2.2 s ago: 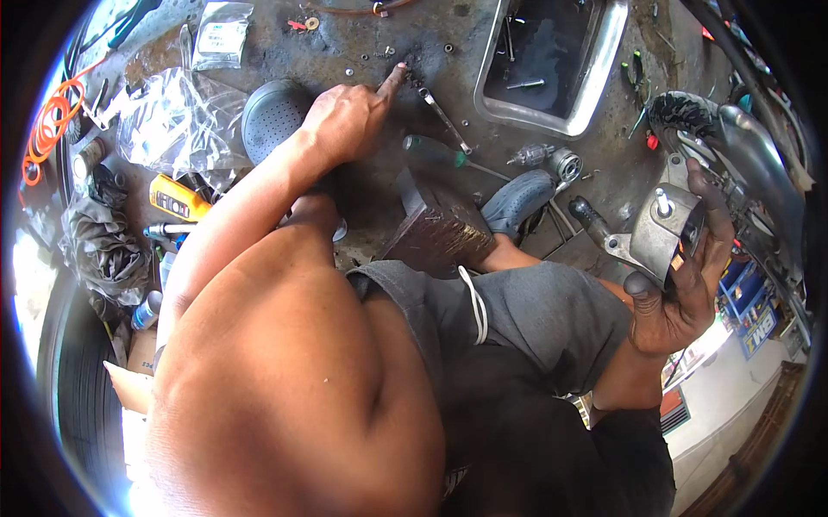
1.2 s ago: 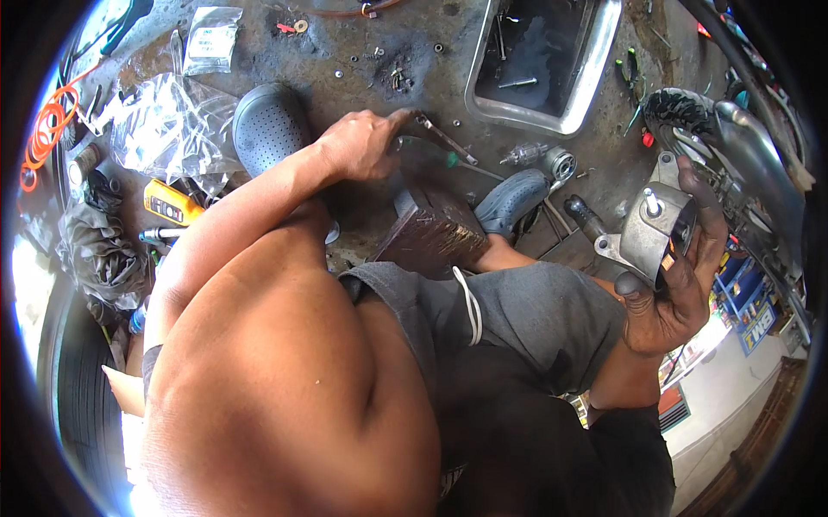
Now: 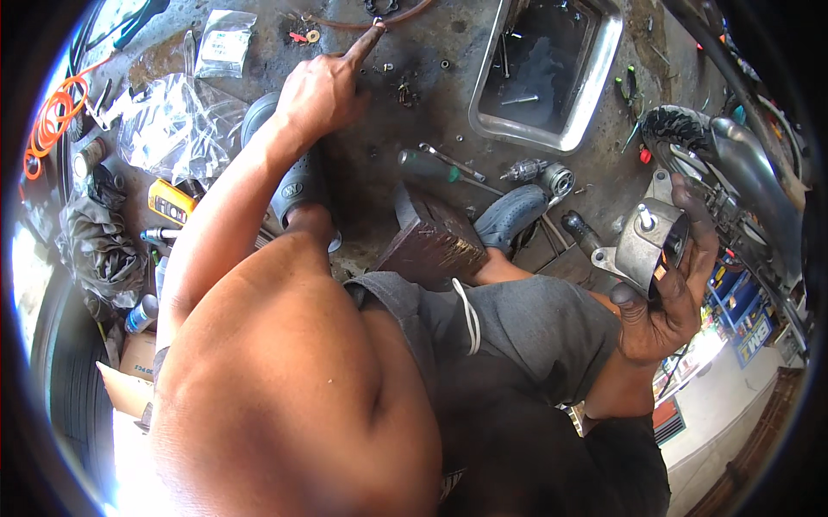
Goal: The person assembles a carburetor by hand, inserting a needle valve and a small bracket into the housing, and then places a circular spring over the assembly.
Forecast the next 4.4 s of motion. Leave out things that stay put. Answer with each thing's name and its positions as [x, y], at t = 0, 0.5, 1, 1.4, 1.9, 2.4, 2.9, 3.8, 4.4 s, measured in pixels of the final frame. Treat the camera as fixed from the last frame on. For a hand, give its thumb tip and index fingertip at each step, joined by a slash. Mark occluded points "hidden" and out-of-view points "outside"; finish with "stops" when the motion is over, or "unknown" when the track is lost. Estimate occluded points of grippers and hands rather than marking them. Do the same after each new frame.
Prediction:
round metal housing with threaded stud: [649, 246] [650, 244] [649, 244] [649, 244] [649, 243] [669, 304] [710, 488] [709, 497] [690, 503]
small washer: hidden hidden hidden hidden hidden [331, 35] hidden outside [654, 509]
left hand: [354, 90]/[375, 27] [358, 119]/[376, 79] [360, 135]/[377, 74] [366, 118]/[381, 79] [363, 75]/[364, 63] [326, 43]/[319, 33] unknown
right hand: [609, 307]/[640, 263] [614, 303]/[646, 262] [609, 304]/[638, 258] [611, 303]/[642, 258] [607, 302]/[639, 261] [616, 347]/[662, 324] [680, 475]/outside unknown

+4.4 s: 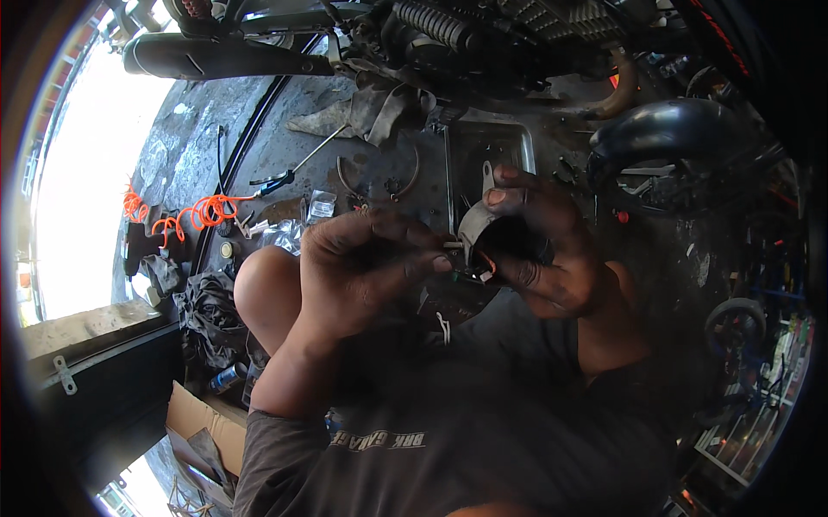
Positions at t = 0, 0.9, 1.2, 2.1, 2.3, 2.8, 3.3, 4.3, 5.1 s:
round metal housing with threaded stud: [494, 240] [486, 240] [484, 240] [476, 245] [481, 244] [470, 250] [472, 250] [571, 233] [564, 206]
left hand: [434, 265]/[426, 247] [442, 270]/[429, 244] [442, 273]/[431, 238] [419, 269]/[423, 243] [427, 276]/[424, 250] [420, 281]/[421, 251] [404, 268]/[415, 242] [392, 240]/[395, 235] [469, 179]/[461, 162]
right hand: [490, 260]/[496, 209] [479, 266]/[489, 208] [475, 267]/[467, 249] [465, 269]/[454, 248] [470, 269]/[460, 238] [467, 273]/[451, 259] [468, 287]/[444, 267] [566, 255]/[587, 189] [539, 245]/[544, 217]

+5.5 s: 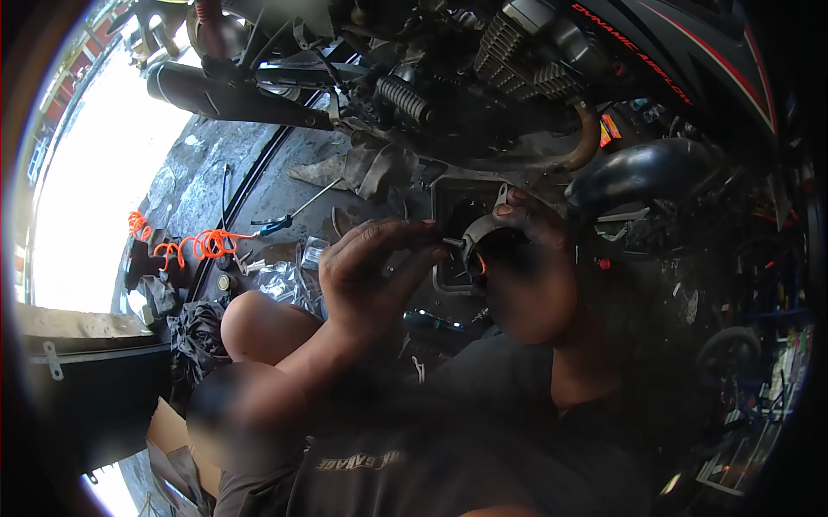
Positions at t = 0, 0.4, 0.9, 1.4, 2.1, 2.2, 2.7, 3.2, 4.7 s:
round metal housing with threaded stud: [495, 248] [494, 250] [495, 252] [487, 250] [480, 255] [479, 258] [469, 267] [470, 276] [460, 285]
small black insulating ring: [439, 240] [444, 241] [447, 246] [442, 249] [441, 251] [439, 254] [429, 254] [430, 263] [420, 274]
left hand: [436, 257]/[427, 229] [441, 257]/[434, 233] [438, 258]/[442, 237] [430, 261]/[433, 237] [423, 260]/[432, 244] [422, 262]/[429, 245] [417, 259]/[418, 243] [413, 266]/[418, 250] [404, 289]/[411, 272]
right hand: [488, 270]/[481, 251] [485, 269]/[486, 242] [483, 268]/[485, 229] [482, 268]/[478, 232] [474, 273]/[465, 242] [471, 276]/[463, 251] [464, 297]/[453, 267] [462, 312]/[446, 284] [455, 326]/[436, 291]

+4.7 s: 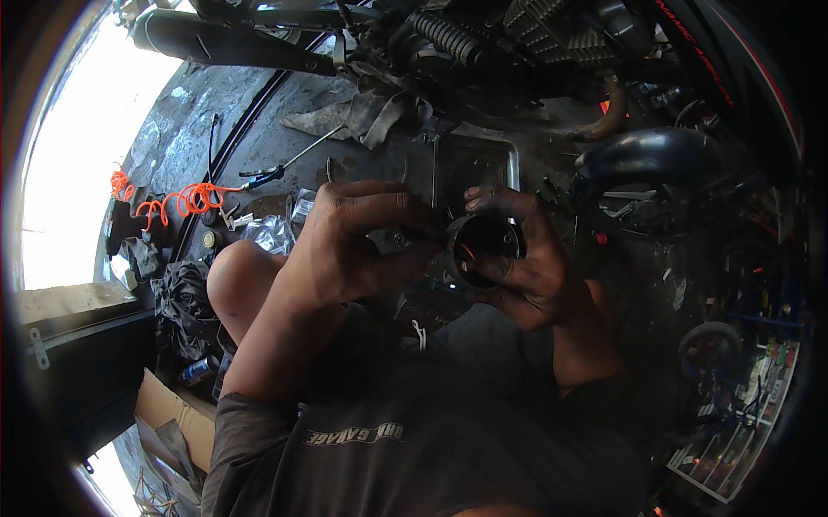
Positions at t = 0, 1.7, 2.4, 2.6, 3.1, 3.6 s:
round metal housing with threaded stud: [484, 249] [484, 257] [484, 261] [481, 256] [542, 246] [557, 245]
small black insulating ring: [444, 235] [444, 243] [441, 252] [439, 247] [524, 227] [543, 228]
left hand: [423, 251]/[434, 232] [427, 270]/[428, 238] [434, 278]/[427, 241] [431, 272]/[427, 238] [377, 216]/[379, 209] [427, 272]/[418, 272]
right hand: [472, 293]/[460, 255] [471, 293]/[459, 264] [470, 297]/[459, 267] [469, 291]/[459, 260] [531, 274]/[549, 217] [558, 264]/[572, 218]

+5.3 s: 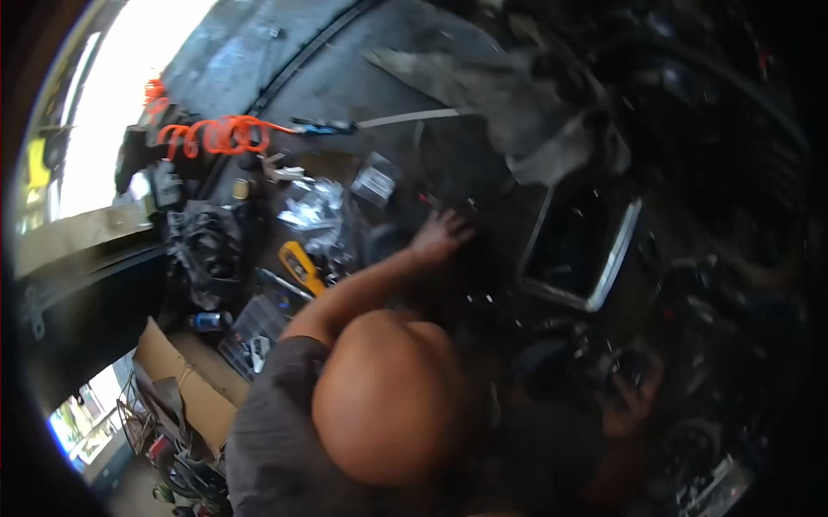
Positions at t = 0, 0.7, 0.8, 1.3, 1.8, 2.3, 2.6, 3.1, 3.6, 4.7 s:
round metal housing with threaded stud: [625, 372] [612, 357] [614, 357] [612, 360] [610, 359] [609, 358] [607, 358] [610, 357] [609, 359] [609, 365]
left hand: [453, 246]/[472, 231] [449, 231]/[455, 219] [443, 231]/[442, 221] [441, 290]/[435, 279] [433, 269]/[436, 263] [434, 246]/[437, 240] [441, 244]/[444, 234] [445, 238]/[444, 231] [438, 268]/[437, 259] [455, 295]/[465, 287]
right hand: [602, 393]/[616, 369] [589, 386]/[601, 361] [587, 385]/[603, 360] [587, 387]/[602, 362] [591, 387]/[602, 361] [587, 386]/[600, 360] [586, 388]/[599, 359] [587, 387]/[600, 360] [584, 388]/[600, 361] [583, 392]/[600, 368]

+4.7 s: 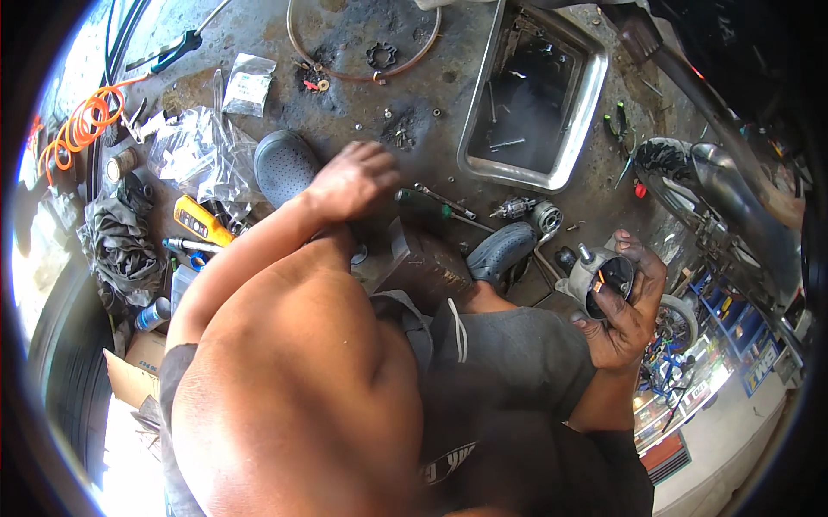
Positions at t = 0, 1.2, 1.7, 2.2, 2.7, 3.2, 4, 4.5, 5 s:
round metal housing with threaded stud: [602, 282] [593, 285] [555, 275] [546, 279] [558, 271] [560, 264] stops
small metal nut: [452, 180] hidden [441, 196] [478, 237] [386, 115] hidden hidden hidden hidden
left hand: [385, 191]/[395, 178] [413, 151]/[418, 111] [430, 201]/[447, 184] [462, 249]/[485, 229] [378, 142]/[380, 121] [366, 216]/[392, 181] [373, 172]/[376, 146] [361, 135]/[380, 84] [390, 114]/[395, 95]
right hand: [570, 318]/[590, 287] [554, 327]/[577, 293] [524, 317]/[538, 280] [509, 324]/[526, 289] [522, 314]/[540, 278] [530, 309]/[546, 270] [536, 308]/[555, 272] stops

